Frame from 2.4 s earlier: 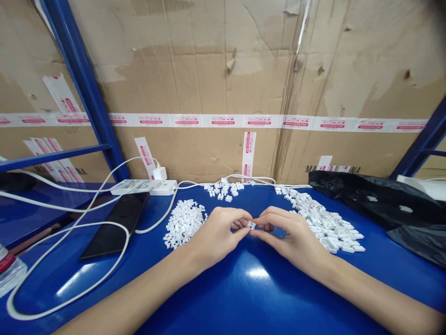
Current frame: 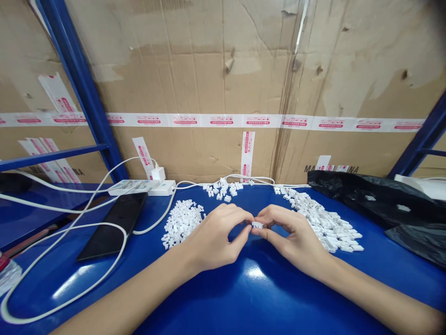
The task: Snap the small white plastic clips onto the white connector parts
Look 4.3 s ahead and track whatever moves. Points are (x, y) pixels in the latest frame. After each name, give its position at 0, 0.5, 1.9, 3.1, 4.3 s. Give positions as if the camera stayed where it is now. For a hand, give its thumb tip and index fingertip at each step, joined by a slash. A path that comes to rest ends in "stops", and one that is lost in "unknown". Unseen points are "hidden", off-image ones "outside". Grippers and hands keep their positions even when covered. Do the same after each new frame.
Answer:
left hand: (248, 227)/(256, 228) (249, 228)/(256, 229) (214, 204)/(212, 202) (209, 207)/(198, 206) (212, 201)/(209, 210)
right hand: (255, 228)/(256, 232) (254, 229)/(257, 233) (266, 220)/(259, 207) (272, 219)/(270, 224) (251, 243)/(251, 245)

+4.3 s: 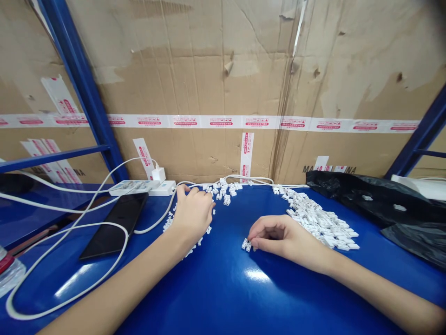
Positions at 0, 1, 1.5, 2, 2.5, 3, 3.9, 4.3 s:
left hand: (212, 201)/(208, 210) (247, 234)/(246, 234) (238, 225)/(245, 230) (238, 226)/(246, 230) (224, 205)/(224, 205) (188, 194)/(155, 185) (258, 227)/(253, 224) (265, 248)/(252, 237)
right hand: (250, 241)/(249, 243) (252, 233)/(245, 238) (254, 236)/(251, 243) (255, 240)/(251, 247) (255, 238)/(247, 242) (255, 242)/(246, 246) (253, 239)/(254, 249) (255, 221)/(262, 235)

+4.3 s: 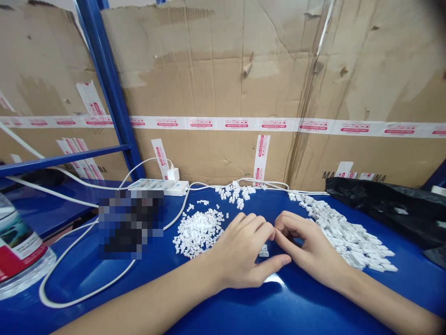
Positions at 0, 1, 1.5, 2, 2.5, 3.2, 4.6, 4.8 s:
left hand: (286, 259)/(270, 245) (262, 266)/(263, 241) (264, 269)/(268, 244) (267, 266)/(271, 245) (262, 259)/(263, 262) (268, 265)/(260, 268) (268, 279)/(262, 269) (267, 277)/(262, 264)
right hand: (273, 228)/(281, 244) (274, 240)/(293, 255) (276, 249)/(302, 263) (275, 253)/(301, 269) (276, 253)/(303, 270) (274, 240)/(282, 256) (240, 216)/(240, 220) (245, 218)/(247, 221)

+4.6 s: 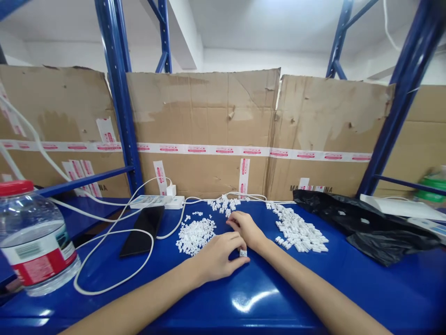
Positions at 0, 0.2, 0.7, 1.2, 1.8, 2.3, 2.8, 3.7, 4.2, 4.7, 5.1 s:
left hand: (247, 262)/(243, 256) (246, 261)/(243, 253) (240, 263)/(239, 246) (240, 260)/(244, 240) (244, 267)/(240, 246) (241, 269)/(239, 245) (244, 269)/(237, 248) (241, 269)/(237, 251) (240, 265)/(239, 248) (243, 273)/(242, 254) (244, 272)/(242, 255)
right hand: (228, 222)/(228, 225) (232, 223)/(234, 225) (244, 237)/(243, 237) (246, 253)/(241, 253) (242, 255)/(243, 257) (241, 256)/(241, 255) (239, 261)/(241, 262) (237, 262)/(240, 264) (237, 258)/(242, 267) (238, 257)/(242, 260) (237, 259)/(239, 258)

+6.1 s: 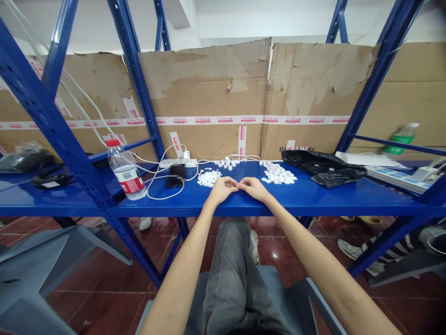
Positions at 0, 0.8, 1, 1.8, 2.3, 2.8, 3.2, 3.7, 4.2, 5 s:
white plastic connector: hidden hidden hidden hidden hidden hidden hidden hidden (246, 183) (237, 187)
left hand: (239, 189)/(238, 185) (239, 185)/(237, 185) (238, 184)/(237, 185) (237, 183)/(236, 185) (236, 183)/(237, 185) (237, 183)/(237, 185) (236, 183)/(236, 185) (218, 181)/(220, 178) (214, 184)/(216, 182) (219, 182)/(221, 183)
right hand: (235, 184)/(239, 187) (237, 183)/(237, 183) (238, 182)/(238, 182) (238, 182)/(239, 179) (236, 183)/(238, 181) (236, 183)/(238, 181) (237, 185)/(237, 176) (252, 180)/(253, 178) (242, 180)/(243, 177) (234, 185)/(237, 185)

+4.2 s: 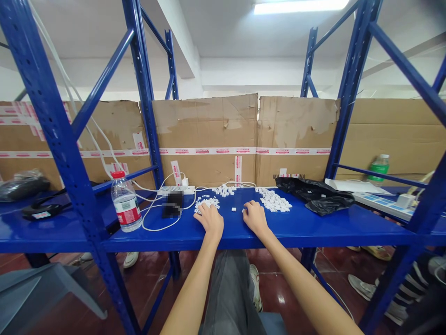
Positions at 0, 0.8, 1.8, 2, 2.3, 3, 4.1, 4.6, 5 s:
white plastic connector: (244, 211) (235, 216) (232, 217) (232, 217) (231, 217) (228, 219) (231, 217) stops
left hand: (212, 213)/(214, 210) (217, 211)/(219, 211) (225, 213)/(229, 213) (226, 213)/(229, 212) (230, 209)/(230, 210) (228, 205)/(226, 209) (233, 209)/(231, 212) stops
right hand: (239, 209)/(240, 205) (232, 214)/(234, 214) (239, 208)/(241, 205) (237, 211)/(237, 209) (234, 216)/(232, 216) (230, 220)/(227, 218) (230, 217)/(233, 217) stops

